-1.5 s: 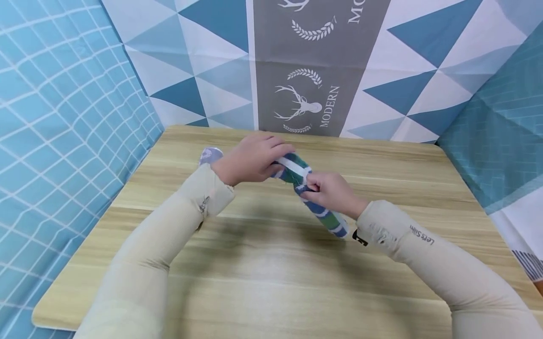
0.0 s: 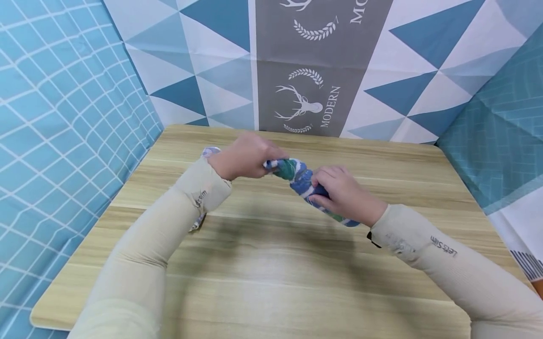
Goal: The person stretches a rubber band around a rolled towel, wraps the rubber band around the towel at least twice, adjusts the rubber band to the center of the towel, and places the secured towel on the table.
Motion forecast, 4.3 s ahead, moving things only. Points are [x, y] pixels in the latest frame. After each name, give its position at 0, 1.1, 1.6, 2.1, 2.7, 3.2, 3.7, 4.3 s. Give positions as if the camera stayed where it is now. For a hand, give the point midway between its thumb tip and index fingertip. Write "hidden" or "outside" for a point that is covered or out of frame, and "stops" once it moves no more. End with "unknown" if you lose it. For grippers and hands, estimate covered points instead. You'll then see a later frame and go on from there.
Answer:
blue and green striped rolled towel: [307, 186] [309, 176] [310, 183] [301, 192] [290, 195] [295, 207] [297, 203] [301, 180]
thin yellow rubber band: [296, 174] [298, 171] [295, 170] [295, 177] [292, 184] [294, 188] [292, 180] [291, 171]
left hand: [276, 164] [274, 157] [282, 157] [285, 152] [284, 154] [280, 158] [270, 160] [265, 166]
right hand: [309, 195] [312, 176] [304, 181] [299, 178] [295, 182] [300, 197] unknown

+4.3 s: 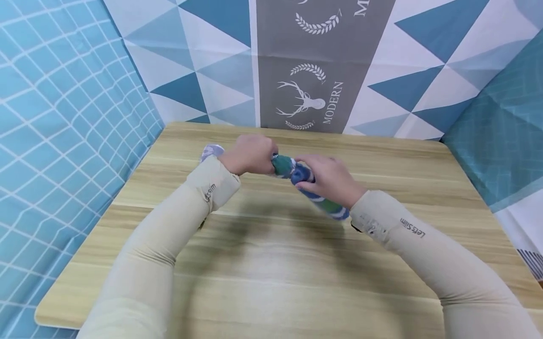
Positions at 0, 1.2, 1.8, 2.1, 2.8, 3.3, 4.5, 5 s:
blue and green striped rolled towel: [304, 179] [304, 212] [298, 211] [295, 211] [307, 172] [308, 162] [307, 172] [308, 173]
thin yellow rubber band: [293, 169] [296, 200] [290, 196] [288, 198] [300, 165] [295, 158] [292, 170] [294, 170]
left hand: [267, 164] [274, 182] [275, 175] [267, 168] [267, 155] [258, 154] [267, 178] [248, 165]
right hand: [294, 172] [293, 198] [290, 195] [294, 203] [307, 180] [343, 169] [333, 173] [345, 180]

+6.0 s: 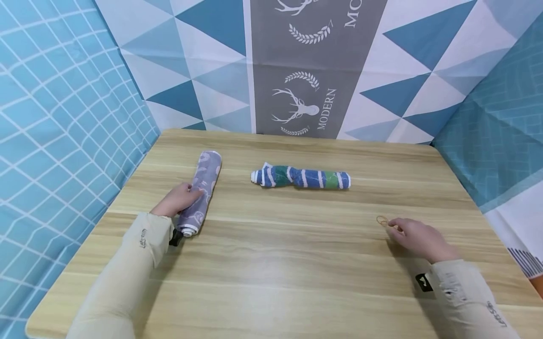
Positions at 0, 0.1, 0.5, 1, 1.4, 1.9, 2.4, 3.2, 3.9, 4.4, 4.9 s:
purple patterned rolled towel: [200, 193] [201, 193] [201, 193] [204, 193] [205, 182] [221, 167] [252, 165] [276, 167] [278, 182] [275, 177] [277, 182]
thin yellow rubber band: [383, 221] [383, 221] [384, 221] [386, 221] [385, 222] [385, 222] [384, 218] [358, 181] [351, 168] [340, 166] [336, 172]
left hand: [190, 191] [188, 191] [193, 198] [200, 195] [199, 186] [210, 169] [238, 173] [266, 165] [271, 183] [268, 173] [273, 181]
right hand: [387, 231] [387, 233] [389, 227] [396, 226] [397, 227] [399, 228] [400, 215] [362, 176] [352, 161] [342, 157] [337, 157]

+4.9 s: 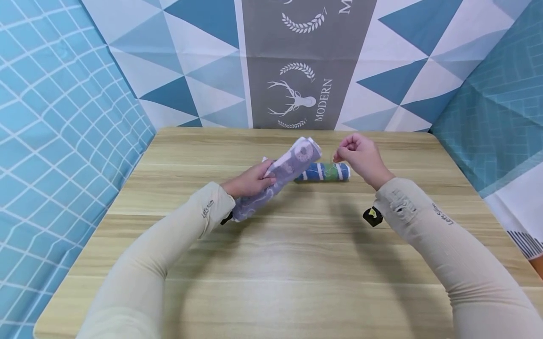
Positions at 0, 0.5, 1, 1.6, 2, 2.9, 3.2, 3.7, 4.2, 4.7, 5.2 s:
purple patterned rolled towel: [277, 176] [275, 177] [280, 184] [282, 185] [282, 187] [285, 188] [286, 187] [286, 187] [286, 186] [287, 186] [285, 175]
thin yellow rubber band: [336, 163] [335, 160] [337, 166] [339, 166] [346, 173] [366, 172] [345, 158] [346, 162] [337, 156] [322, 159] [313, 147]
left hand: [272, 175] [270, 176] [273, 184] [275, 186] [276, 189] [281, 190] [282, 189] [282, 186] [283, 186] [286, 183] [282, 170]
right hand: [336, 148] [333, 152] [330, 153] [329, 154] [342, 165] [361, 167] [349, 154] [339, 147] [332, 146] [314, 152] [315, 150]

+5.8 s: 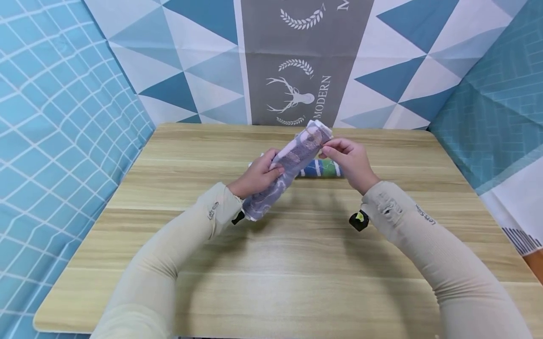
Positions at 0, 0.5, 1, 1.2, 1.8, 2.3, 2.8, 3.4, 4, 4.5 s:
purple patterned rolled towel: [285, 169] [285, 171] [285, 172] [286, 181] [285, 181] [280, 179] [267, 168] [269, 172] stops
thin yellow rubber band: [312, 147] [307, 148] [306, 146] [301, 151] [301, 150] [299, 152] [287, 160] [297, 161] [291, 163] [298, 158]
left hand: [280, 163] [282, 163] [281, 165] [282, 165] [290, 159] [284, 148] [262, 134] [271, 138] stops
right hand: [316, 149] [306, 153] [312, 152] [309, 154] [306, 155] [307, 159] [301, 174] [311, 172] [305, 179] [317, 159]

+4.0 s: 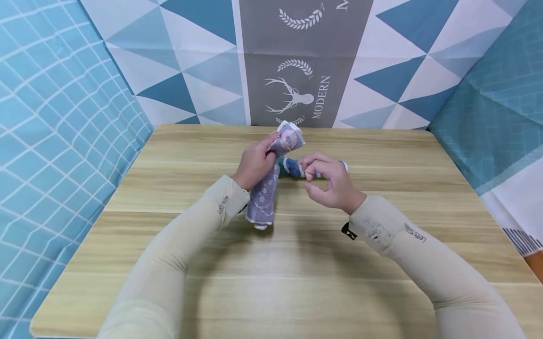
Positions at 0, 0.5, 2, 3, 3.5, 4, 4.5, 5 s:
purple patterned rolled towel: [269, 175] [269, 176] [280, 193] [290, 194] [297, 196] [293, 188] [284, 193] [289, 197]
thin yellow rubber band: [291, 165] [299, 160] [309, 163] [322, 169] [320, 162] [311, 153] [304, 161] [302, 164]
left hand: [271, 140] [272, 142] [299, 164] [308, 170] [303, 160] [296, 151] [290, 160] [292, 161]
right hand: [306, 181] [318, 160] [307, 164] [319, 174] [321, 173] [313, 165] [308, 168] [301, 176]

